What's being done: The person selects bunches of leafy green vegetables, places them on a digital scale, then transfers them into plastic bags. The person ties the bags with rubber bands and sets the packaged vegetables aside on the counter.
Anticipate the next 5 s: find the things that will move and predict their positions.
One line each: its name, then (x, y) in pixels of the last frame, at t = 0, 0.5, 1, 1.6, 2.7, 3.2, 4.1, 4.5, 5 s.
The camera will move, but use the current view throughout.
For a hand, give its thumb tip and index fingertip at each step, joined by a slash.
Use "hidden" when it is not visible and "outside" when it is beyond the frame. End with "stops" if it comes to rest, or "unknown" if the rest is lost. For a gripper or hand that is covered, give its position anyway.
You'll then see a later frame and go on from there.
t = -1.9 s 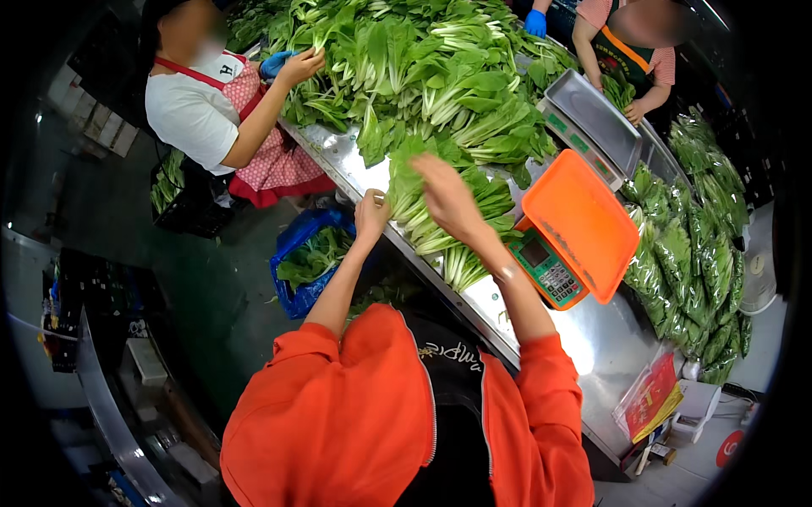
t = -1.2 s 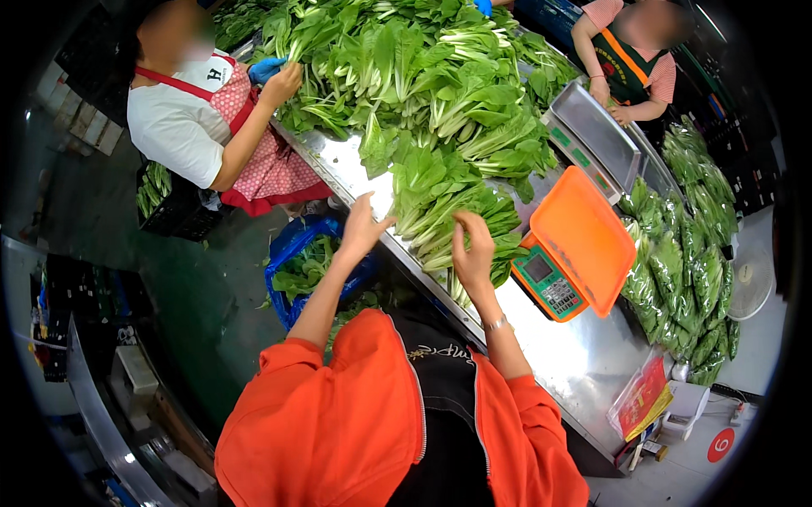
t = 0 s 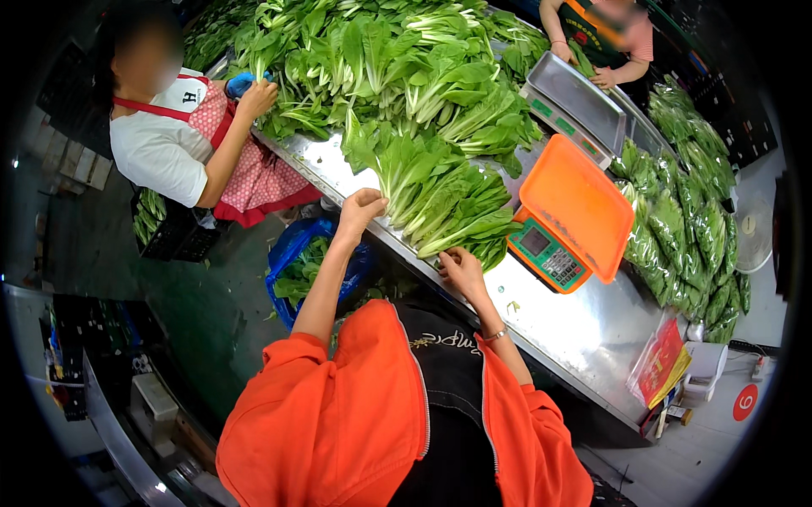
large bunch of leafy greens: (441, 199) (446, 199) (445, 197) (445, 186) (597, 195) stops
small bunch of leafy greens: (485, 251) (485, 251) (485, 251) (485, 251) (485, 251) (485, 251) (457, 221) (468, 228) (459, 222)
left hand: (386, 199)/(384, 199) (401, 207)/(389, 194) (429, 206)/(426, 178) (430, 203)/(428, 185) (585, 210)/(559, 173) (532, 197)/(502, 169) (443, 247)/(432, 222) (462, 218)/(453, 198) (588, 236)/(590, 230)
right hand: (442, 254)/(443, 256) (446, 252)/(448, 249) (439, 230)/(446, 235) (430, 207)/(457, 215) (588, 221)/(604, 232) (604, 275)/(599, 285) (444, 260)/(455, 257) (566, 249)/(574, 253) (611, 257)/(608, 253)

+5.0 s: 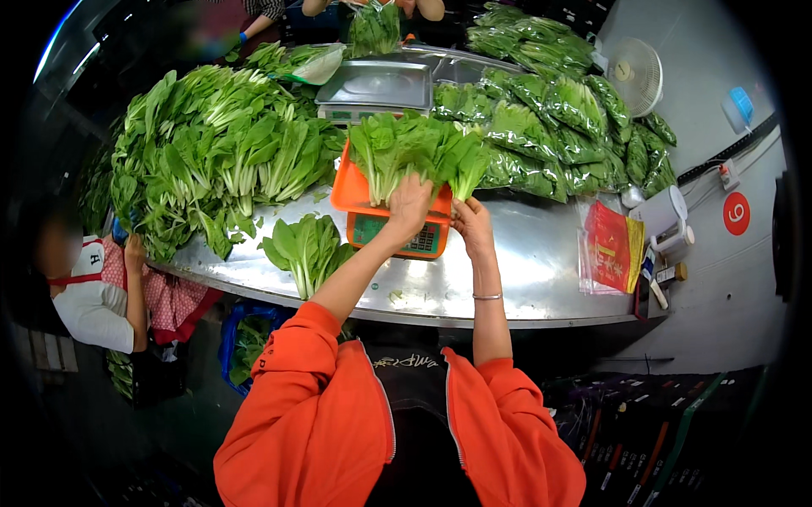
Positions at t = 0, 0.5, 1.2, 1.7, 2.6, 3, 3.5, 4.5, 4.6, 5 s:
large bunch of leafy greens: (416, 153) (414, 162) (414, 161) (414, 161) (414, 161) (414, 161) (418, 159) (535, 225) (536, 244) (524, 249)
red and yellow wrapping sheet: (613, 247) (613, 247) (614, 244) (560, 247) (527, 260) stops
single leafy green stalk: hidden hidden hidden hidden (366, 224) (336, 268) (351, 276) stops
left hand: (428, 196)/(426, 190) (436, 222)/(439, 215) (313, 287)/(294, 274) (358, 241)/(350, 230) (362, 253)/(360, 246) (317, 270)/(304, 264) (402, 168)/(369, 156) (521, 255)/(520, 227) (528, 265)/(528, 243) (524, 272)/(523, 253)
right hand: (455, 200)/(453, 198) (427, 241)/(444, 213) (592, 248)/(600, 251) (524, 255)/(530, 244) (458, 272)/(458, 267) (463, 230)/(459, 224) (447, 179)/(452, 187) (526, 258)/(540, 243) (526, 271)/(538, 260) (515, 275)/(527, 268)

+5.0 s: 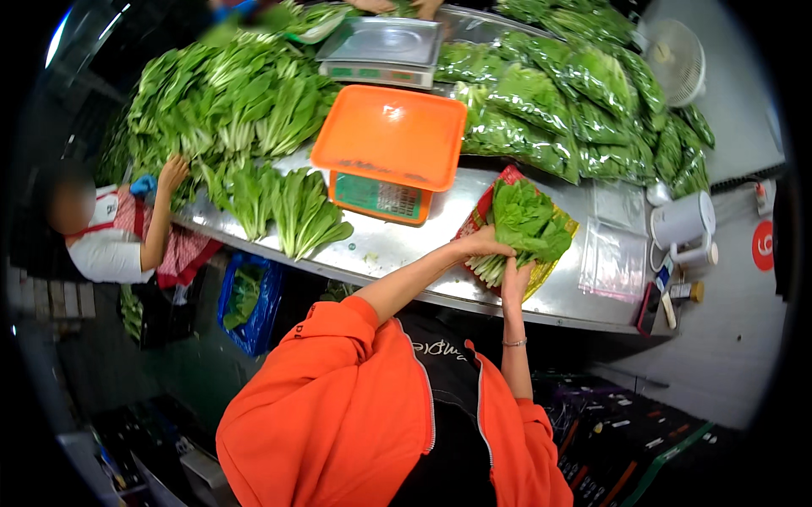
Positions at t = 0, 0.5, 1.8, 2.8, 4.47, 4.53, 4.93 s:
large bunch of leafy greens: (521, 228) (511, 231) (504, 227) (492, 218) (515, 233) (518, 236) (498, 238)
red and yellow wrapping sheet: (514, 237) (502, 230) (527, 240) (512, 235) (545, 242) (549, 244) (528, 244)
left hand: (515, 254)/(521, 233) (503, 268)/(477, 213) (501, 258)/(466, 203) (471, 217)/(469, 209) (482, 255)/(482, 224) (482, 258)/(484, 228) (469, 256)/(445, 238)
right hand: (510, 255)/(527, 250) (489, 264)/(493, 259) (490, 280)/(492, 266) (496, 228)/(480, 214) (495, 253)/(502, 225) (493, 258)/(500, 220) (480, 234)/(485, 191)

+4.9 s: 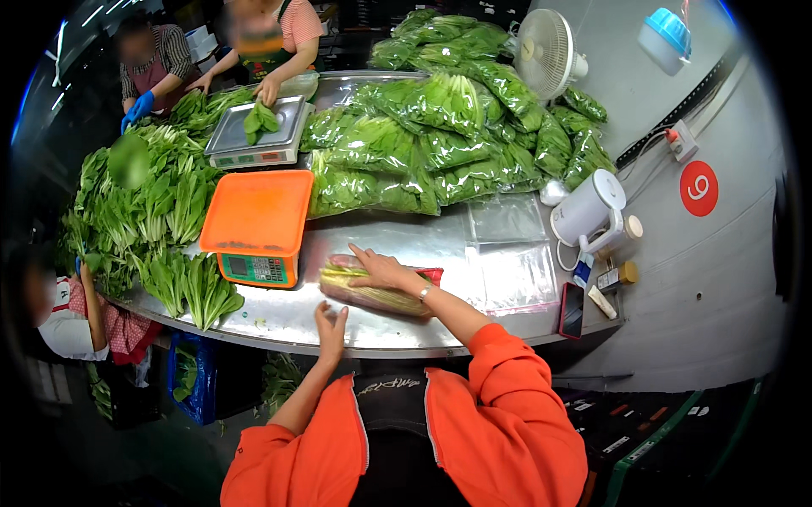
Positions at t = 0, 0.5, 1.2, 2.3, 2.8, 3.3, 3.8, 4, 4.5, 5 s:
large bunch of leafy greens: (372, 286) (429, 275) (561, 337) (526, 301) (514, 279) (433, 298) (407, 285) (412, 278) (442, 280) (436, 277)
red and yellow wrapping sheet: (377, 286) (432, 279) (555, 341) (523, 308) (511, 285) (437, 303) (413, 291) (417, 284) (455, 281) (445, 274)
clear plastic bag: hidden hidden (509, 277) (525, 262) (518, 253) (428, 266) (406, 272) (415, 276) (447, 280) (446, 269)
left hand: (346, 308)/(324, 295) (436, 287)/(406, 258) (501, 299)/(506, 287) (534, 279)/(544, 268) (458, 235)/(459, 228) (437, 306)/(459, 310) (443, 309)/(436, 292) (467, 333)/(475, 316) (501, 263)/(497, 245) (430, 302)/(403, 248)
right hand: (352, 286)/(354, 246) (421, 269)/(447, 230) (576, 325)/(578, 316) (516, 291)/(541, 259) (502, 275)/(530, 241) (426, 290)/(429, 251) (401, 286)/(395, 249) (399, 273)/(394, 236) (420, 279)/(411, 267) (423, 267)/(424, 247)

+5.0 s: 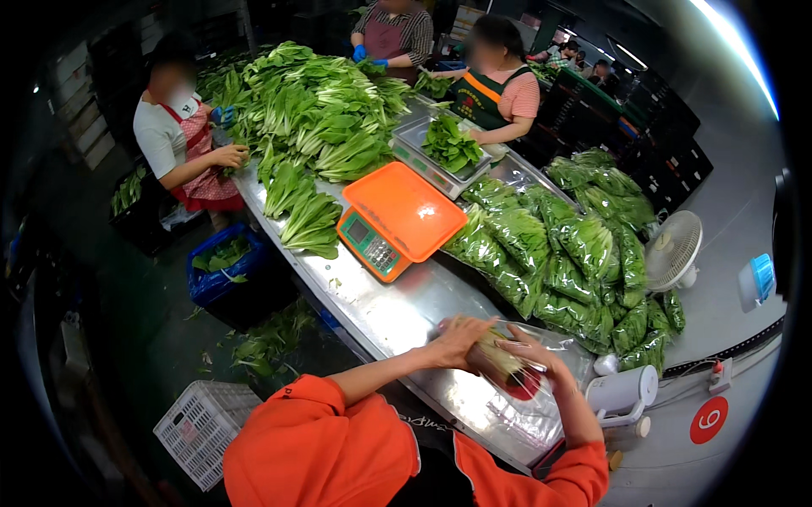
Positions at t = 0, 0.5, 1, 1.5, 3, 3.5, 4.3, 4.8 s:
large bunch of leafy greens: (499, 356) (505, 321) (503, 341) (504, 347) (488, 360) (490, 351) (475, 348) (477, 347)
red and yellow wrapping sheet: (504, 360) (514, 330) (515, 345) (670, 406) (557, 406) stops
clear plastic bag: (510, 356) (506, 329) (497, 344) (509, 343) (490, 355) (495, 346) (467, 359) (469, 356)
left hand: (478, 371)/(496, 319) (486, 341)/(496, 309) (485, 353)/(495, 323) (483, 346)/(489, 311) (452, 315)/(457, 314) (473, 297)/(472, 304) (409, 369)/(408, 364) (398, 374)/(391, 378)
right hand: (500, 342)/(504, 331) (526, 347)/(528, 344) (533, 358)/(534, 356) (634, 473)/(637, 474) (542, 379)/(535, 379) (564, 356)/(556, 354) (482, 414)/(481, 409) (407, 396)/(415, 394)

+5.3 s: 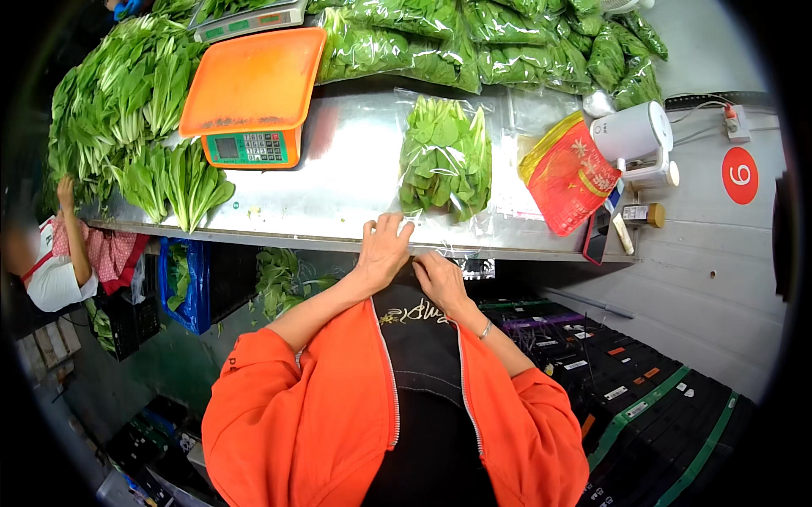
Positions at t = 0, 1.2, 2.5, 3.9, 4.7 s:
large bunch of leafy greens: (445, 157) (459, 173) (458, 178) stops
clear plastic bag: (445, 171) (461, 180) (462, 185) stops
left hand: (407, 249)/(408, 228) (484, 263)/(491, 258) (438, 129)/(444, 126) (436, 137)/(443, 133) (438, 133)/(441, 134)
right hand: (416, 265)/(420, 262) (458, 151)/(475, 128) (459, 171)/(456, 152) stops

